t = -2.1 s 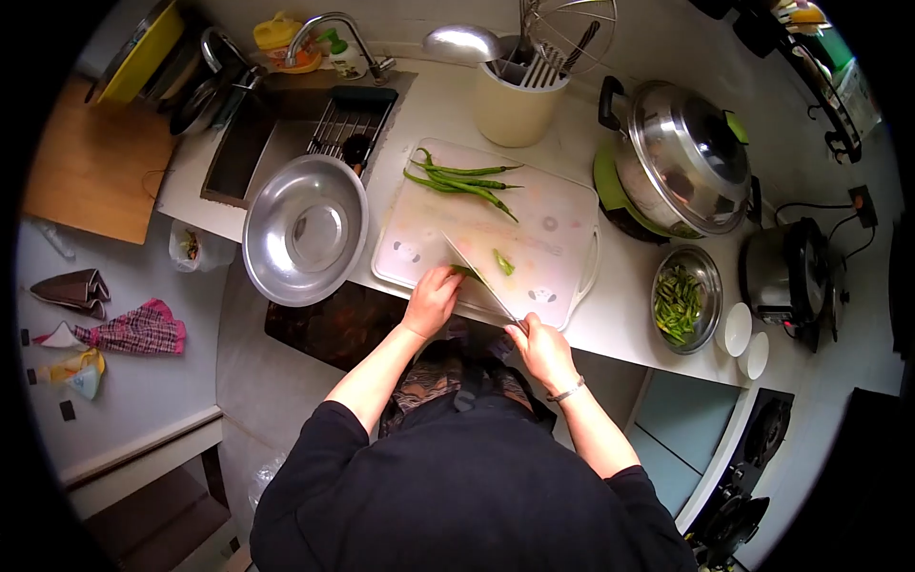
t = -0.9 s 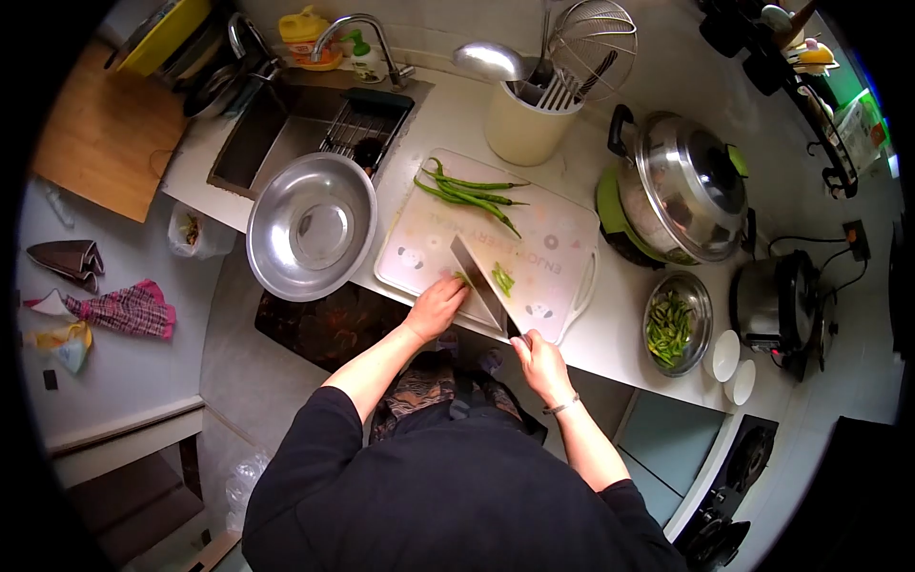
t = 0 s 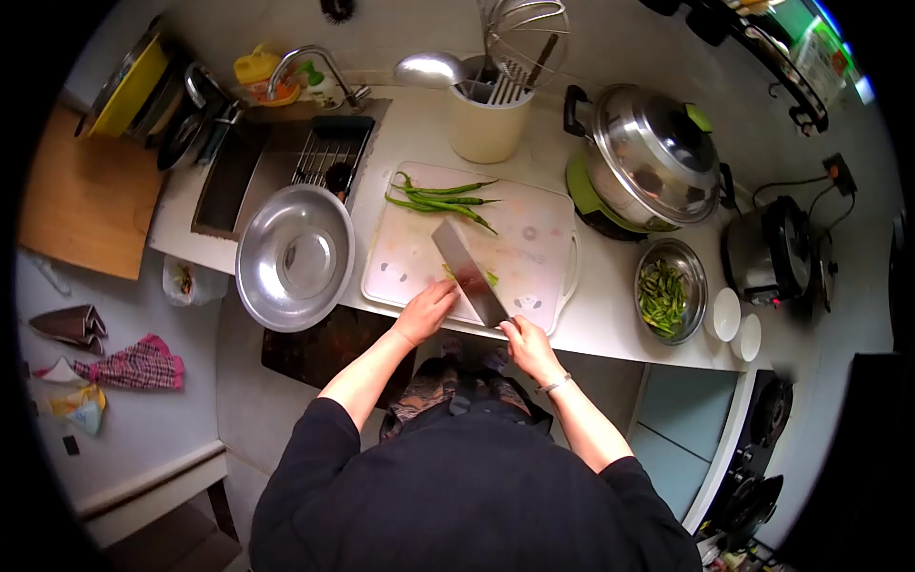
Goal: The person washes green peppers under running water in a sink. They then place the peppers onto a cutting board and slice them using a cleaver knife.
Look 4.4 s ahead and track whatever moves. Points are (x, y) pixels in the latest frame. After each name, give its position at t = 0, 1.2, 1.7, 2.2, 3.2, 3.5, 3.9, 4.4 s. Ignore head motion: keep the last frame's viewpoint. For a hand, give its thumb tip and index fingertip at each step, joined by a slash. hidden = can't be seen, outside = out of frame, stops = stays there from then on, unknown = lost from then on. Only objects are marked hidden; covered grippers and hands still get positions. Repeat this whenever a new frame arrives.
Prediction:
cleaver with wooden handle: (469, 275) (663, 317) (684, 316) (556, 311) (536, 239) stops
small steel bowl of sliced peppers: (669, 290) (669, 290) (669, 290) (669, 290) (669, 290) (669, 290) (672, 292) (683, 304)
bunch of green pepper slices: (490, 277) (646, 280) hidden hidden hidden hidden hidden hidden
left hand: (450, 308)/(457, 294) (653, 292)/(657, 272) (607, 292)/(607, 281) (497, 307)/(496, 301) (477, 304)/(480, 288) (481, 316)/(485, 284) stops
right hand: (502, 324)/(508, 333) (661, 374)/(652, 379) (687, 381)/(686, 381) (596, 365)/(602, 356) (550, 292)/(552, 293) (631, 322)/(618, 319) (659, 328)/(650, 324) (665, 350)/(659, 346)

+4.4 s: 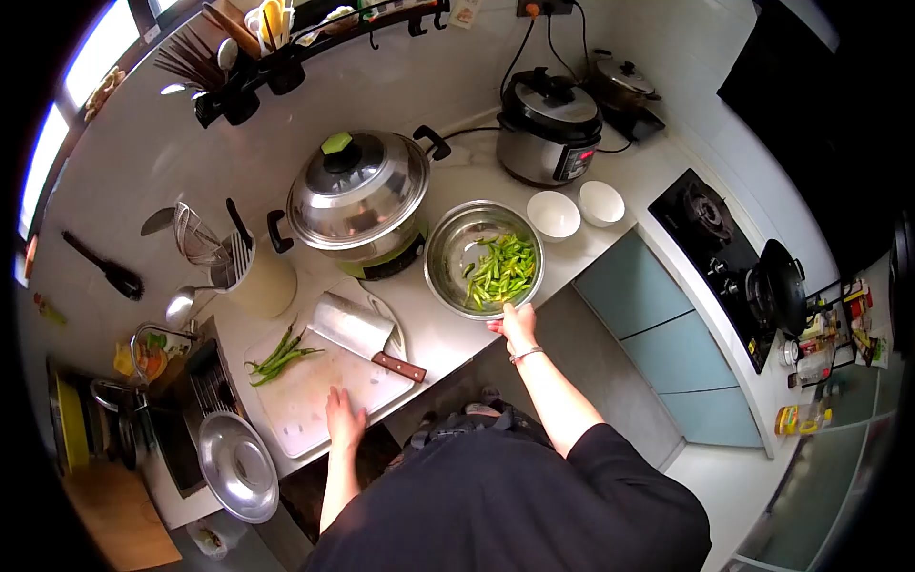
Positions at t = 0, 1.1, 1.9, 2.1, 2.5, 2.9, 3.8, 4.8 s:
cleaver with wooden handle: (356, 329) (356, 329) (356, 329) (356, 329) (353, 326) (361, 323) (342, 384) (358, 343)
long green pepper: hidden hidden hidden hidden hidden (296, 382) (306, 397) (309, 410)
left hand: (362, 412)/(343, 390) (334, 411)/(331, 398) (285, 360)/(283, 350) (284, 356)/(281, 347) (288, 363)/(282, 358) (309, 372)/(305, 367) (318, 385)/(319, 374) (328, 367)/(327, 362)
right hand: (508, 303)/(504, 305) (405, 362)/(405, 358) (381, 385)/(385, 380) (378, 385)/(381, 380) (383, 379)/(385, 370) (386, 370)/(391, 354) (363, 421)/(377, 415) (377, 390)/(383, 396)

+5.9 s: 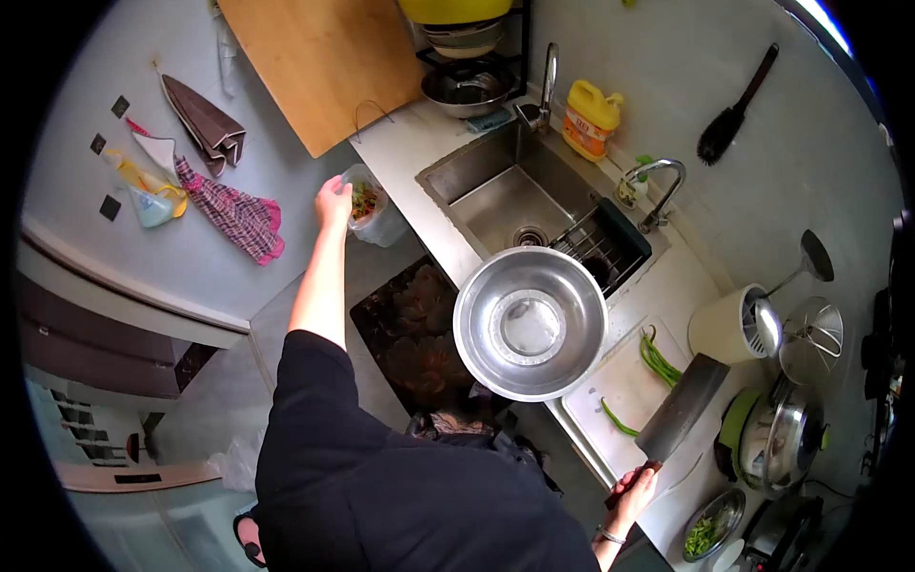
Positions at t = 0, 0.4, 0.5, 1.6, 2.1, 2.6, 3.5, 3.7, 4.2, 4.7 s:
cleaver with wooden handle: (681, 410) (710, 443) (697, 440) (658, 472) (654, 476) (661, 458) (656, 456) (660, 453) (657, 460) (652, 465)
left hand: (347, 185)/(337, 178) (600, 389)/(609, 383) (613, 452)/(628, 443) (618, 455)/(642, 444) (618, 453)/(632, 448) (619, 451)/(639, 439) (617, 452)/(634, 442) (618, 451)/(637, 444) (618, 441)/(636, 434) (616, 440)/(634, 433)
right hand: (653, 468)/(639, 471) (655, 487)/(662, 486) (656, 495)/(657, 498) (646, 515)/(642, 522) (646, 516)/(647, 521) (651, 501)/(642, 509) (645, 492)/(634, 497) (648, 488)/(631, 490) (644, 496)/(630, 502) (640, 511)/(634, 518)

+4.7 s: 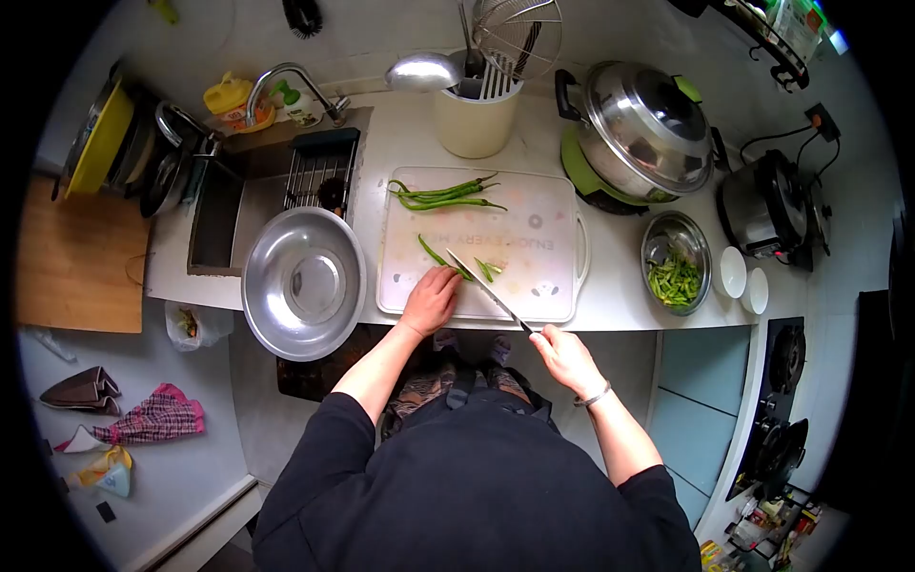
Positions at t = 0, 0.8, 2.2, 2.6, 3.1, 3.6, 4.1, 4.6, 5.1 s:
cleaver with wooden handle: (488, 290) (490, 267) (474, 287) (467, 275) (484, 277) (477, 286) (481, 266) (483, 287) (485, 286)
right hand: (533, 336)/(545, 345) (525, 311)/(529, 329) (517, 334)/(531, 343) (502, 314)/(514, 327) (520, 326)/(527, 340) (519, 335)/(531, 344) (512, 310)/(512, 331) (526, 332)/(540, 339) (531, 325)/(550, 330)

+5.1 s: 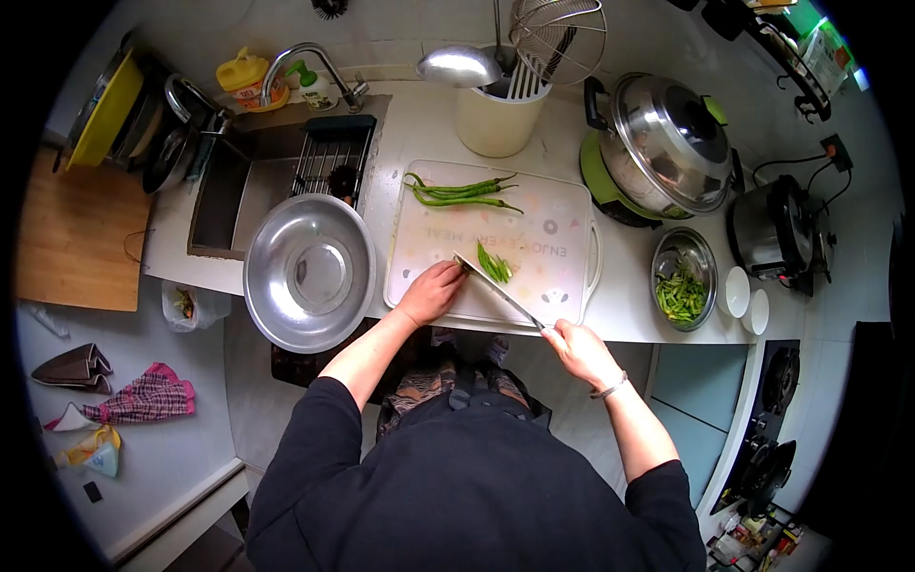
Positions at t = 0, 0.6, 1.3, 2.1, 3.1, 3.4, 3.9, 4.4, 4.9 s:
cleaver with wooden handle: (499, 290) (495, 284) (551, 290) (671, 318) (551, 282) (542, 281) (510, 255) (534, 251) (586, 270)
long green pepper: (462, 266) hidden hidden (488, 274) (454, 269) (432, 273) (129, 319) hidden hidden
bunch of green pepper slices: (493, 265) (493, 265) (493, 265) (682, 278) hidden hidden hidden hidden hidden
left hand: (456, 289)/(466, 273) (456, 289)/(467, 273) (473, 271)/(471, 255) (659, 287)/(663, 253) (443, 263)/(434, 252) (433, 261)/(427, 259) (145, 313)/(141, 316) (181, 230)/(178, 231) (483, 211)/(487, 202)
right hand: (543, 333)/(560, 339) (533, 324)/(542, 342) (574, 333)/(555, 355) (654, 366)/(638, 377) (576, 338)/(583, 347) (567, 332)/(576, 343) (522, 308)/(522, 324) (522, 325)/(531, 325) (583, 347)/(591, 348)

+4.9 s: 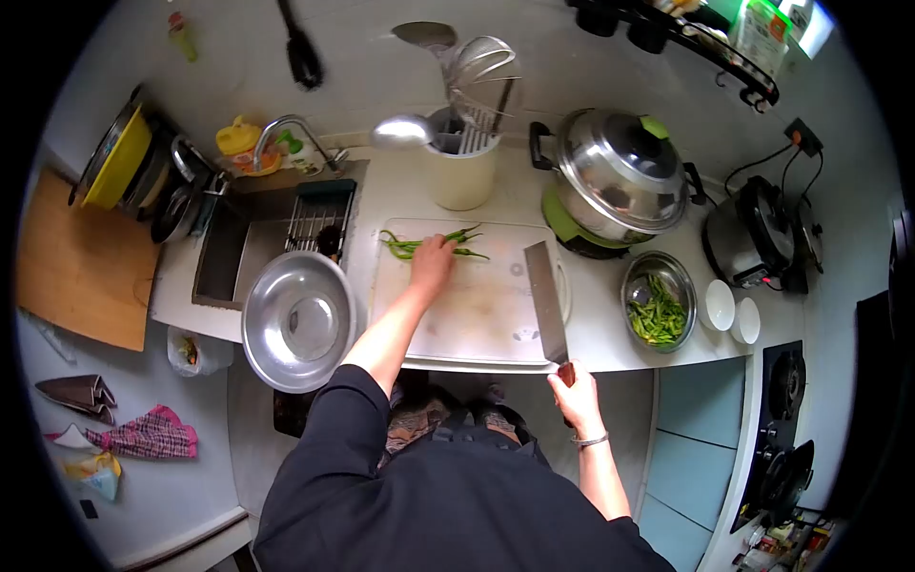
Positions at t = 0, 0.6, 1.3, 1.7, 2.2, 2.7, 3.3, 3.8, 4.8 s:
cleaver with wooden handle: (546, 303) (522, 322) (499, 314) (526, 310) (492, 327) (486, 334) (485, 320) (476, 325) (469, 307)
long curved green pepper: (446, 253) (446, 315) (444, 322) (447, 317) (436, 304) (434, 296) stops
left hand: (450, 260)/(452, 251) (481, 307)/(480, 302) (482, 311)/(481, 306) (470, 312)/(469, 303) (456, 322)/(463, 316) (454, 326)/(461, 317) stops
right hand: (551, 376)/(559, 377) (541, 386)/(550, 387) (514, 362)/(524, 368) (544, 365)/(541, 378) (524, 377)/(533, 383) (525, 377)/(540, 383) (523, 365)/(532, 377) (510, 364)/(524, 374) (501, 344)/(505, 367)

